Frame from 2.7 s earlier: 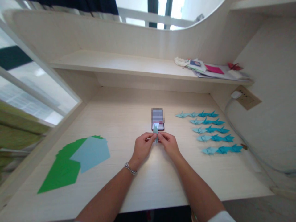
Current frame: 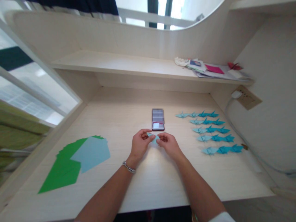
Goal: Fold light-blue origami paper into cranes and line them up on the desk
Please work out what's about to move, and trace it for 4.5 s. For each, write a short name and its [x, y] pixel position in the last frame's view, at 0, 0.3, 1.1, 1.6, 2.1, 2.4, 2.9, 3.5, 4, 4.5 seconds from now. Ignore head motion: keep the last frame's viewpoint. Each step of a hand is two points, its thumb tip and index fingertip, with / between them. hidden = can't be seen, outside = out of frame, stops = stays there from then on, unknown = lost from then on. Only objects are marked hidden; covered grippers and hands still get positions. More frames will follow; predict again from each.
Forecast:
light-blue folded origami paper: [155, 138] [156, 137] [157, 136] [157, 137] [158, 143] stops
left hand: [155, 137]/[152, 131] [152, 133]/[152, 131] [157, 138]/[156, 133] [157, 138]/[157, 136] [158, 141]/[159, 140] [158, 141]/[158, 140] [157, 141]/[158, 140] [158, 140]/[158, 139] [158, 140]/[157, 138] [157, 140]/[155, 136]

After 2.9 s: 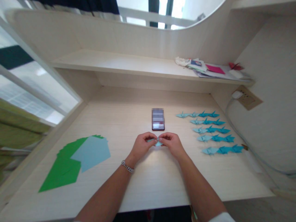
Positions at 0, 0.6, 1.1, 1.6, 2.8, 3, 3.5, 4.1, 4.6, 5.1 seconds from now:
light-blue folded origami paper: [158, 142] [158, 142] [158, 142] [157, 143] [157, 134] [157, 134] [157, 140] stops
left hand: [157, 141]/[158, 139] [158, 140]/[158, 139] [158, 140]/[157, 138] [157, 140]/[156, 136] [157, 138]/[157, 132] [157, 138]/[160, 134] [158, 139]/[159, 136] [157, 141]/[158, 139] [157, 140]/[158, 139] [157, 140]/[157, 137]

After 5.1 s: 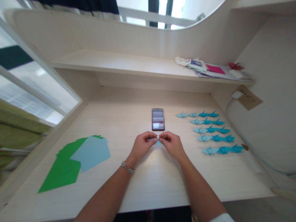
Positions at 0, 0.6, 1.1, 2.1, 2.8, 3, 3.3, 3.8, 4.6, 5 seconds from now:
left hand: [157, 140]/[157, 137] [156, 142]/[155, 139] [156, 136]/[152, 129] [158, 138]/[158, 135] [157, 138]/[157, 135] [157, 139]/[157, 137] [157, 140]/[158, 139] [156, 142]/[158, 141] [156, 141]/[157, 139] [156, 140]/[154, 137]

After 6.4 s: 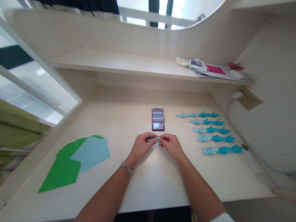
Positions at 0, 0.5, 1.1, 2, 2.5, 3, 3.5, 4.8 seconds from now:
light-blue folded origami paper: [157, 141] [157, 144] [159, 144] [157, 145] [157, 138] [156, 133] stops
left hand: [157, 140]/[158, 137] [156, 141]/[157, 140] [157, 141]/[157, 140] [157, 142]/[155, 140] [152, 134]/[152, 130] [156, 136]/[155, 135] stops
right hand: [158, 139]/[157, 140] [158, 142]/[157, 140] [159, 141]/[158, 140] [159, 141]/[158, 143] [162, 136]/[160, 137] [161, 136]/[159, 134] [161, 136]/[160, 135] [159, 137]/[158, 137]

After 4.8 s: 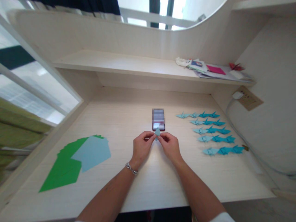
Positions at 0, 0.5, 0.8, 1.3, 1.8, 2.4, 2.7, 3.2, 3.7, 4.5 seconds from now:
light-blue folded origami paper: [157, 133] [157, 133] [157, 133] [157, 133] [157, 131] [161, 133] [161, 133] [160, 134] [159, 136] [158, 139]

